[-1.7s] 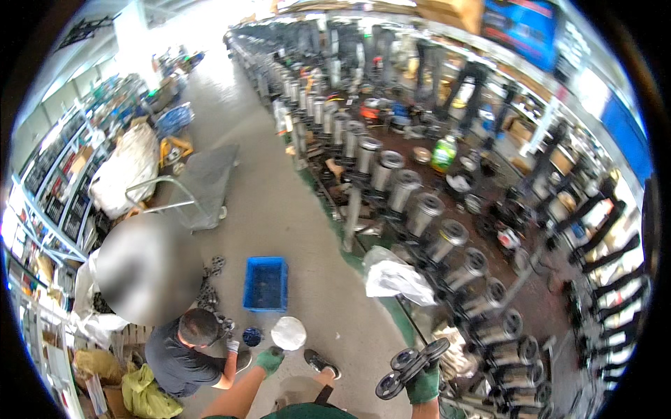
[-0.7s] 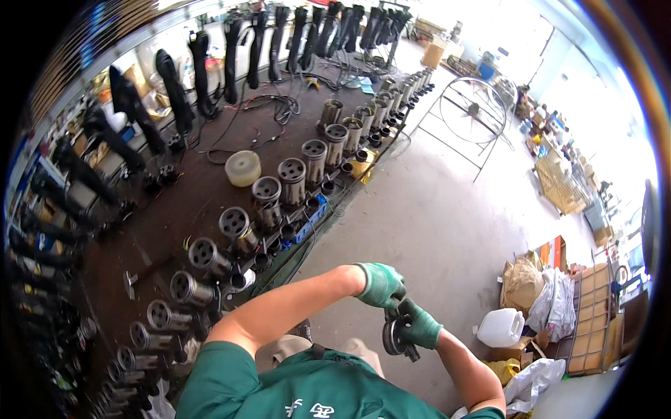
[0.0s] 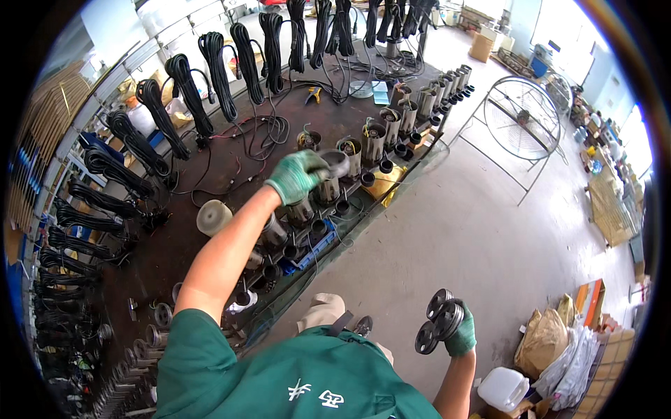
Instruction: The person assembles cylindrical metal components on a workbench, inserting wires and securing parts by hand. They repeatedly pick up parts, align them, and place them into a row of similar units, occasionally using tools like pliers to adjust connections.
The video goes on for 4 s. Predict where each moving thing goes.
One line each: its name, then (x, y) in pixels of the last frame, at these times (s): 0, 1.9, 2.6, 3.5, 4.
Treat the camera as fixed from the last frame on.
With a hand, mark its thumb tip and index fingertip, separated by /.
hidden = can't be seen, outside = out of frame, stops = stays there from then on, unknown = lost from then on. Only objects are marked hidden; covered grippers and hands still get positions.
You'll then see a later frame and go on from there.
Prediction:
round metal end cap with holes: (331, 163) (316, 167) (306, 180) stops
round metal end cap with holes: (439, 304) (307, 132) stops
round metal end cap with holes: (449, 318) (371, 112) (362, 146) (343, 155) (331, 155)
round metal end cap with holes: (428, 337) (397, 157) (391, 172) (366, 156) (353, 159)
left hand: (326, 176)/(325, 168) (325, 175)/(318, 171) (357, 148)/(354, 145) (352, 170)/(343, 166) (347, 173)/(340, 165)
right hand: (437, 316)/(443, 303) (385, 114)/(373, 111) (378, 143)/(372, 144) (374, 155)/(361, 157) (367, 155)/(353, 140)

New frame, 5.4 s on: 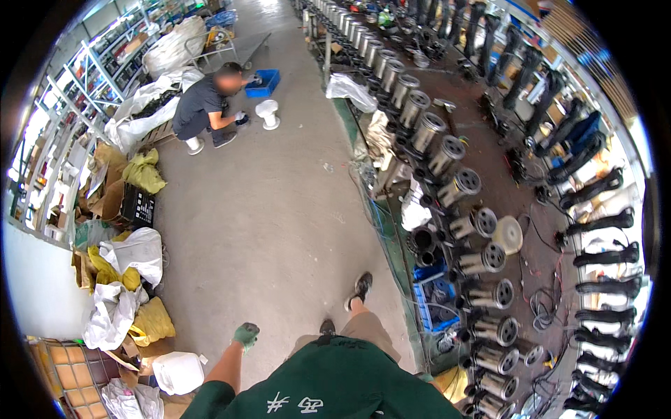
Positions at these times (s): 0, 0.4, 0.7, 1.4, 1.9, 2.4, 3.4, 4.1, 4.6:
left hand: (257, 328)/(255, 326) (244, 331)/(243, 331) (259, 317)/(258, 319) (232, 143)/(232, 143) (252, 158)/(252, 165) (251, 95)/(252, 98) (328, 72)/(331, 75) (259, 93)/(259, 97) (285, 92)/(286, 94)
right hand: (404, 378)/(403, 377) (381, 259)/(379, 258) (359, 197)/(358, 197) (343, 105)/(342, 105) (317, 64)/(317, 66) (326, 53)/(327, 55) (269, 63)/(268, 65) (286, 90)/(287, 92) (266, 104)/(262, 102)

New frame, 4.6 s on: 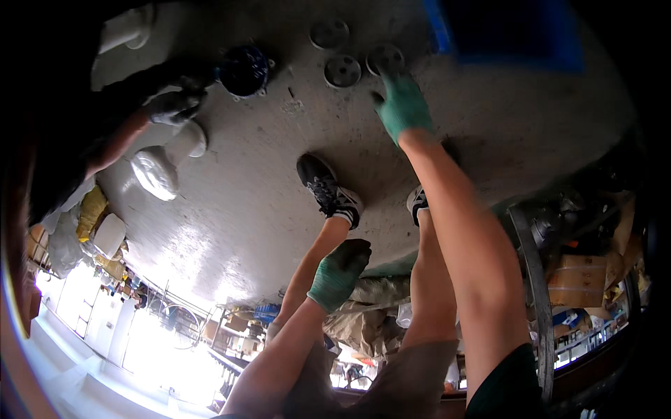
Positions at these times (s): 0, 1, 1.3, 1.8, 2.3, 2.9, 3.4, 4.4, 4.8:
round metal end cap with holes: (329, 34) (275, 320) (190, 393) (183, 400) (179, 381) (201, 382) (217, 380) (225, 372) (225, 372)
round metal end cap with holes: (342, 71) (302, 340) (216, 412) (183, 396) (173, 377) (165, 353) (189, 360) (221, 367) (223, 365)
round metal end cap with holes: (385, 60) (325, 333) (214, 405) (180, 394) (170, 375) (160, 356) (187, 362) (218, 368) (228, 366)
left hand: (361, 258)/(367, 246) (260, 362)/(262, 352) (305, 382)/(308, 373) (183, 402)/(178, 397) (184, 381)/(185, 377) (202, 378)/(203, 379) (217, 375)/(218, 376) (218, 364)/(220, 365) (219, 363)/(225, 365)
right hand: (378, 91)/(382, 64) (311, 324)/(310, 308) (212, 406)/(207, 383) (180, 393)/(184, 385) (173, 377)/(178, 371) (164, 354)/(164, 353) (187, 362)/(188, 360) (219, 369)/(220, 369) (223, 364)/(226, 364)

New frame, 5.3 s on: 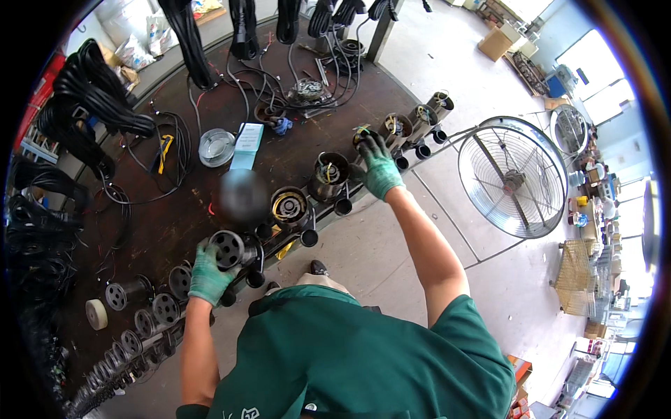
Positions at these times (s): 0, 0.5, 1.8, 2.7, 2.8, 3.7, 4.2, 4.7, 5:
left hand: (235, 272)/(219, 246) (241, 280)/(223, 254) outside outside outside outside outside outside/(77, 415) (80, 416)/(73, 408)
right hand: (353, 166)/(363, 138) (369, 163)/(367, 141) (184, 373)/(185, 372) (132, 392)/(134, 390) (129, 396)/(131, 394) outside outside outside/(81, 418) outside/(80, 417)

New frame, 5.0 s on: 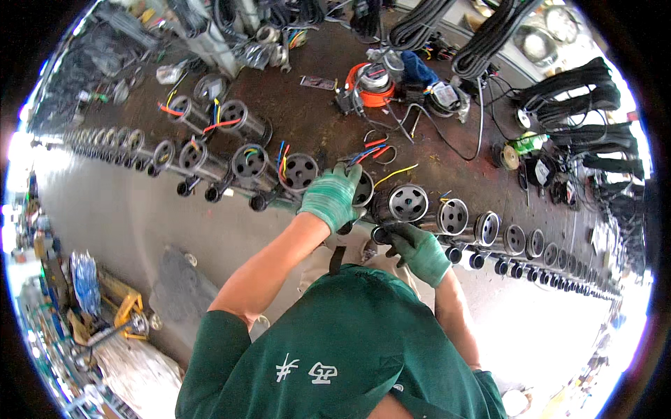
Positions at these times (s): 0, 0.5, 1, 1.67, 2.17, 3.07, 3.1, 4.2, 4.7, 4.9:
round metal end cap with holes: (355, 186) (297, 170) (313, 160) (317, 147) (326, 157) (345, 171) (344, 171) (361, 177) stops
left hand: (359, 212)/(352, 164) (302, 187)/(287, 145) (293, 147)/(310, 134) (318, 148)/(305, 113) (332, 174)/(322, 118) (332, 192)/(367, 147) (332, 191)/(368, 147) (333, 192)/(383, 177) (325, 190)/(393, 189) (323, 190)/(392, 192)
right hand: (392, 238)/(387, 227) (376, 181)/(380, 175) (354, 159)/(353, 155) (336, 176)/(335, 171) (341, 177)/(337, 171) (378, 184)/(378, 179) (378, 188)/(378, 183) (381, 206)/(390, 184) (363, 204)/(376, 187) (356, 204)/(368, 186)

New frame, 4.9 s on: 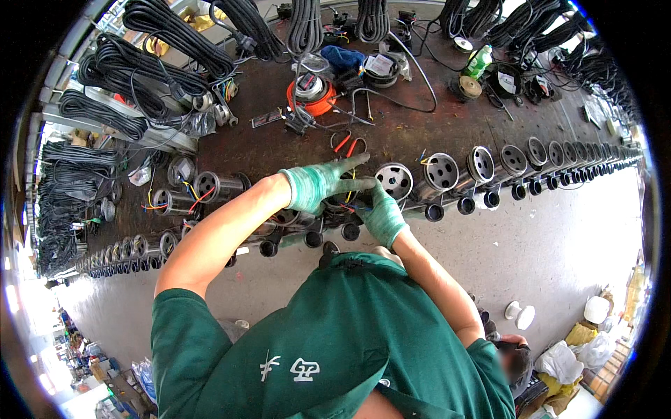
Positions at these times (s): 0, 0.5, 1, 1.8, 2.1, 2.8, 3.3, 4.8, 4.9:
round metal end cap with holes: (393, 181) (393, 181) (393, 181) (393, 181) (393, 181) (393, 181) (393, 181) (355, 156) (359, 169)
left hand: (315, 210)/(375, 181) (335, 200)/(363, 146) (337, 194)/(337, 183) (339, 214)/(353, 183) (339, 215)/(346, 185) (334, 219)/(344, 181) (361, 205)/(380, 160) (349, 149)/(352, 136) (344, 157)/(357, 149)
right hand: (353, 207)/(355, 186) (351, 201)/(351, 186) (356, 207)/(351, 197) (416, 220)/(408, 211) (414, 223)/(410, 214) (421, 222)/(417, 215) (420, 220)/(417, 212) (404, 192)/(408, 185) (400, 190)/(405, 176)

